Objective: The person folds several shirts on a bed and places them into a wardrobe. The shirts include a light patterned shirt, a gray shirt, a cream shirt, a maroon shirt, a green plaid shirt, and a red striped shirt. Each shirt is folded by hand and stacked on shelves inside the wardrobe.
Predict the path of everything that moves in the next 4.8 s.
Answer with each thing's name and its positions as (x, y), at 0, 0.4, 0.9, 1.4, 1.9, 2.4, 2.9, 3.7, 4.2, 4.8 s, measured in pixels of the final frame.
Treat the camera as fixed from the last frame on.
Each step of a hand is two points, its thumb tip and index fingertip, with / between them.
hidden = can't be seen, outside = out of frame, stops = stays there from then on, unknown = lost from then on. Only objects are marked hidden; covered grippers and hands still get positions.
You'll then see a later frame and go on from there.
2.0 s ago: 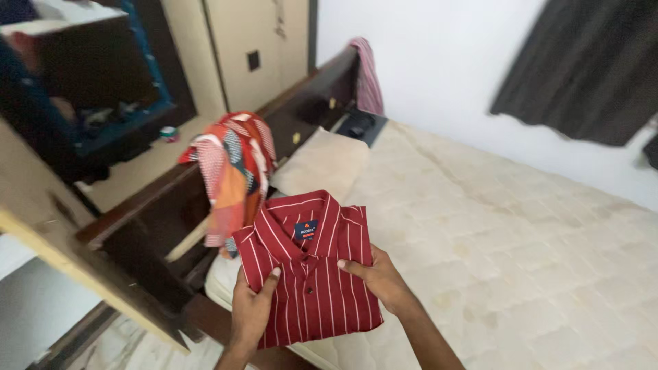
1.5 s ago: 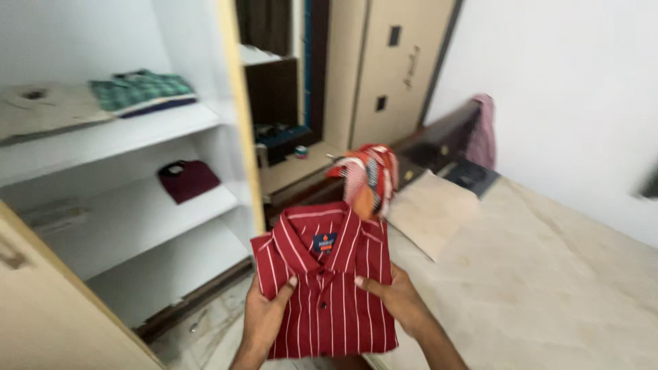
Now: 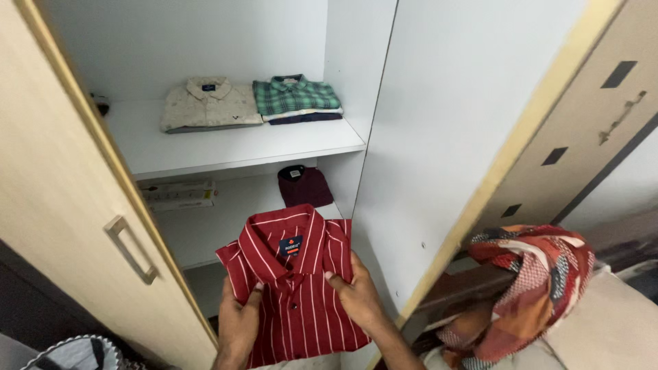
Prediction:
red striped shirt: (295, 288) (293, 252) (301, 219) (305, 207) (305, 197) (303, 198) (303, 194) (296, 181) (295, 177) (279, 171)
left hand: (256, 286)/(241, 271) (266, 246)/(249, 231) (280, 216)/(270, 208) (282, 200)/(272, 194) (282, 188)/(269, 187) (280, 188)/(270, 186) (284, 185)/(274, 181) (299, 182)/(286, 176) (298, 179)/(285, 173) (289, 171)/(280, 167)
right hand: (328, 274)/(338, 248) (323, 237)/(327, 221) (325, 204)/(331, 192) (323, 188)/(330, 182) (318, 175)/(320, 167) (317, 175)/(318, 166) (319, 176)/(322, 164) (298, 183)/(303, 174) (299, 179)/(303, 170) (298, 171)/(303, 164)

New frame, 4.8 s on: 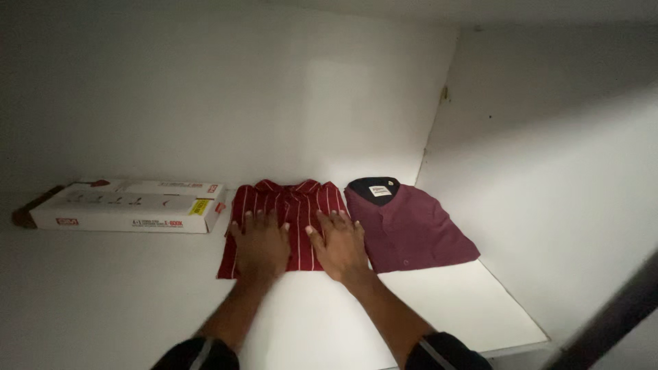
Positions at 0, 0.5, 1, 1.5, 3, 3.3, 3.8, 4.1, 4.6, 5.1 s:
left hand: (287, 223)/(268, 211) (282, 207)/(270, 194) (305, 152)/(315, 176) unknown
right hand: (310, 228)/(322, 211) (297, 208)/(310, 197) (322, 147)/(300, 180) unknown

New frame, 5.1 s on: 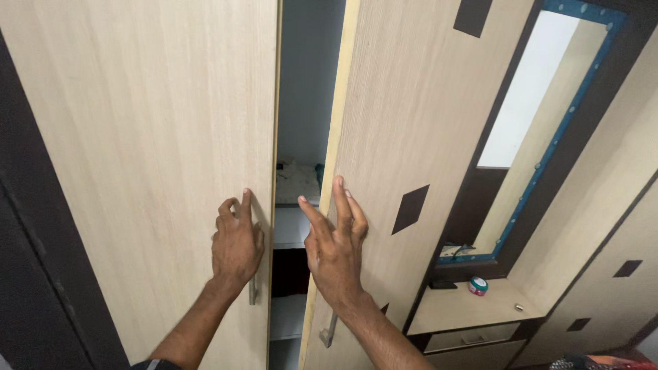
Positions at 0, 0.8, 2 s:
plain light wood wardrobe door: (164, 180) (165, 178) (184, 149)
left hand: (257, 229)/(243, 195) (249, 223)/(238, 189) (299, 182)/(300, 152)
right hand: (315, 229)/(301, 203) (288, 219)/(291, 191) (292, 219)/(294, 189)

